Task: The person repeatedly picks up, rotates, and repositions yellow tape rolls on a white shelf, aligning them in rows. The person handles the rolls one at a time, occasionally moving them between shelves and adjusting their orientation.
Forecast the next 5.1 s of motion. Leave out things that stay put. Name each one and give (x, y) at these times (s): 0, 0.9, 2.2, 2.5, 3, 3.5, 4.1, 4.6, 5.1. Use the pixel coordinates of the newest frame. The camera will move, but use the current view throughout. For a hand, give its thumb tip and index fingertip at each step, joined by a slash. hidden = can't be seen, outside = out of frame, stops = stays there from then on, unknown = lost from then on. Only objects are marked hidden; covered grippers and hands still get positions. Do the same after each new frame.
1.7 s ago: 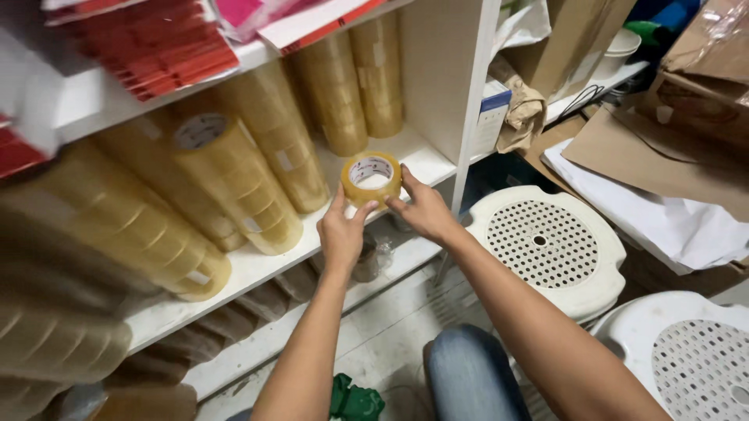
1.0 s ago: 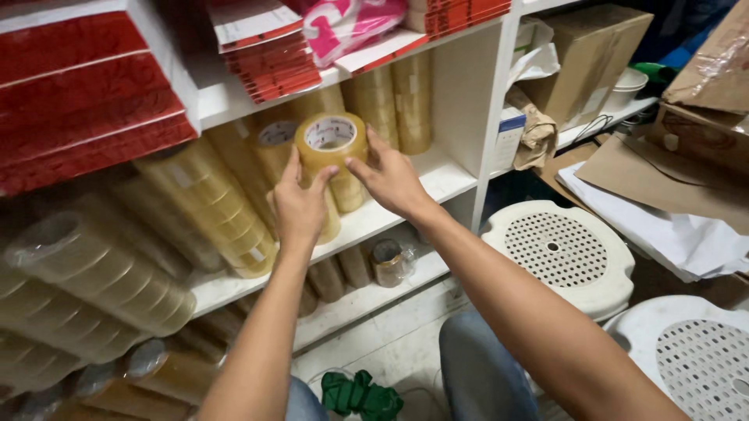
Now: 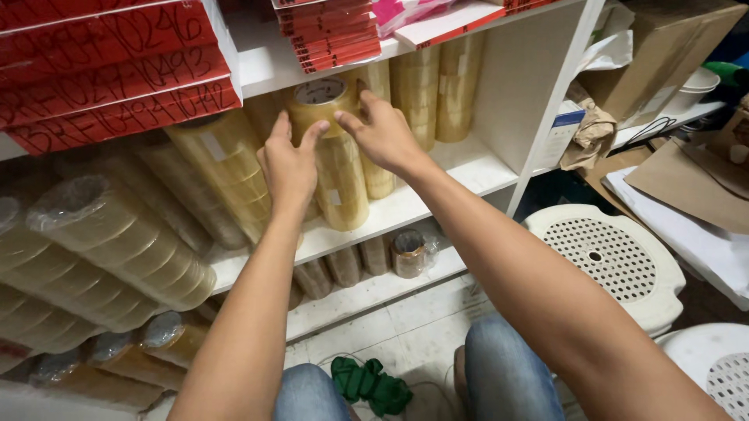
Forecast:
left hand: (324, 123)/(283, 113) (318, 112)/(293, 140) (331, 178)/(305, 159) (335, 237)/(322, 227) (336, 287)/(328, 278) (338, 290)/(331, 282) (359, 301)/(345, 296) (335, 293)/(328, 286) (337, 293)/(331, 287)
right hand: (337, 117)/(351, 110) (331, 103)/(347, 77) (357, 164)/(369, 139) (384, 220)/(391, 196) (407, 264)/(401, 242) (378, 266)/(370, 246) (299, 304)/(282, 282) (360, 255)/(349, 233) (413, 231)/(408, 214)

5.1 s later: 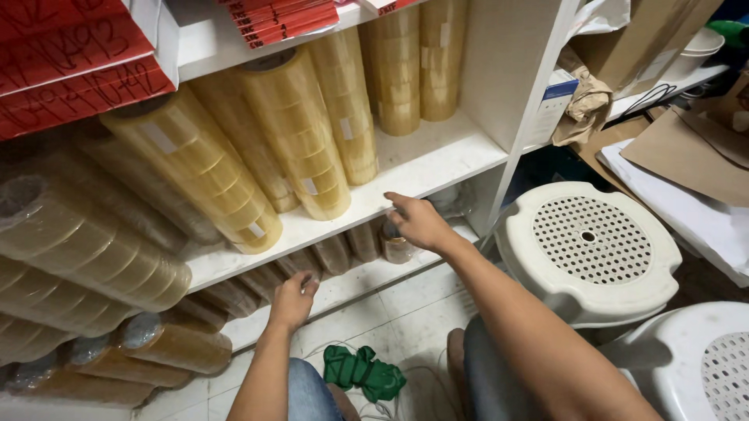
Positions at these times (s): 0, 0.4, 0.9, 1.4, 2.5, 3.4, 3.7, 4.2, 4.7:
left hand: (315, 280)/(310, 273) (315, 281)/(310, 274) (316, 281)/(310, 275) (314, 280)/(310, 275) (313, 284)/(308, 276) (301, 286)/(300, 281) (301, 285)/(299, 279) (334, 274)/(329, 265) (333, 266)/(329, 255)
right hand: (389, 213)/(384, 195) (423, 206)/(420, 191) (478, 208)/(478, 198) (552, 198)/(555, 192) (475, 223)/(473, 215) (566, 215)/(565, 207) (573, 216)/(569, 210) (530, 208)/(533, 199) (494, 208)/(495, 197)

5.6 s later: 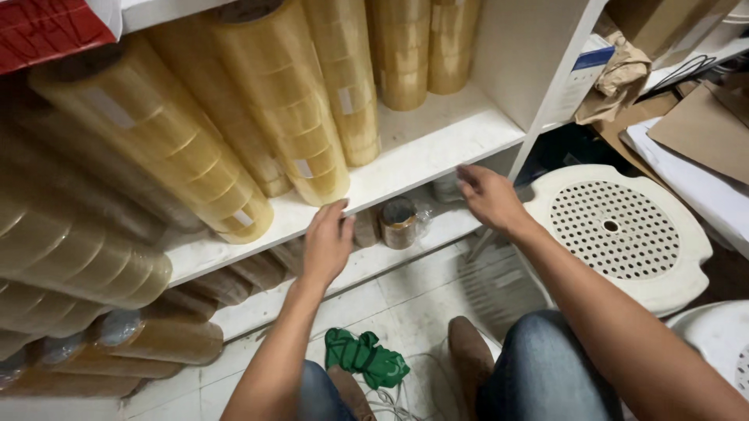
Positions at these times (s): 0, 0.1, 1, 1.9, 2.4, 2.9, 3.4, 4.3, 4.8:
left hand: (351, 218)/(348, 200) (365, 208)/(362, 189) (387, 186)/(371, 150) (351, 229)/(343, 204) (337, 256)/(333, 236) (336, 257)/(332, 238) (345, 249)/(342, 230) (373, 225)/(363, 196) (385, 193)/(358, 161)
right hand: (460, 182)/(458, 170) (449, 175)/(446, 163) (368, 162)/(366, 161) (441, 199)/(437, 173) (454, 233)/(449, 203) (451, 241)/(444, 211) (426, 247)/(418, 216) (390, 207)/(388, 176) (374, 159)/(396, 127)

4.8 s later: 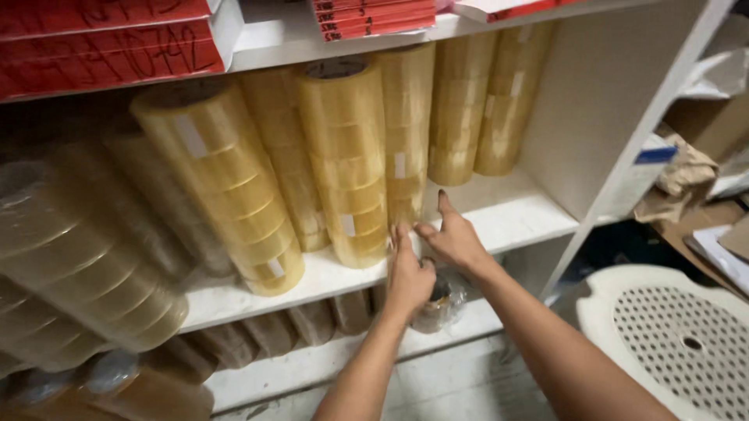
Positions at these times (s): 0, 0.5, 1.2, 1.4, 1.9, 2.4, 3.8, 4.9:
stack of yellow tape rolls: (406, 138) (409, 129) (422, 128) (445, 123) (481, 119) (508, 118) (539, 111) (539, 111)
left hand: (426, 261)/(400, 225) (422, 250)/(393, 214) (425, 233)/(408, 204) (433, 214)/(425, 203) (462, 221)/(450, 191) (466, 237)/(459, 211) (417, 241)/(422, 210) (370, 264)/(328, 235)
right hand: (418, 224)/(442, 195) (391, 214)/(416, 178) (408, 211)/(434, 183) (420, 207)/(450, 183) (454, 202)/(489, 181) (476, 195)/(513, 176) (475, 183)/(504, 161) (347, 249)/(384, 191)

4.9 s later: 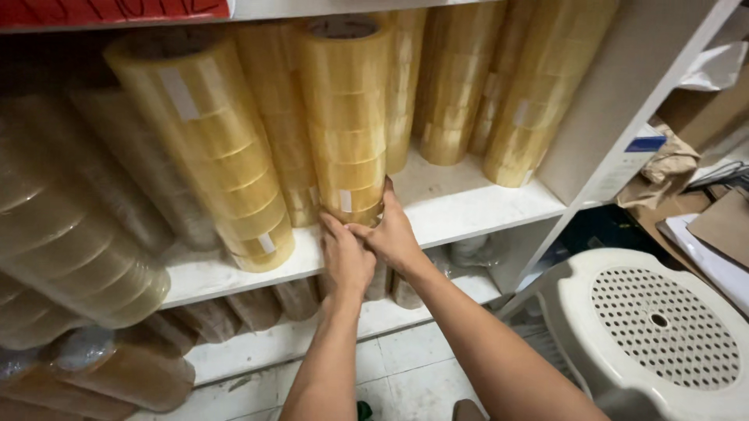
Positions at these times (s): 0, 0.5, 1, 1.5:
single yellow tape roll: (344, 53) (392, 46) (458, 37) (491, 32)
stack of yellow tape rolls: (349, 146) (386, 139) (440, 128) (468, 117)
left hand: (363, 242)/(320, 211) (383, 233)/(355, 200) (421, 222)/(398, 181) (452, 207)/(428, 173)
right hand: (343, 227)/(382, 168) (372, 217)/(414, 167) (418, 202)/(460, 162) (451, 183)/(488, 159)

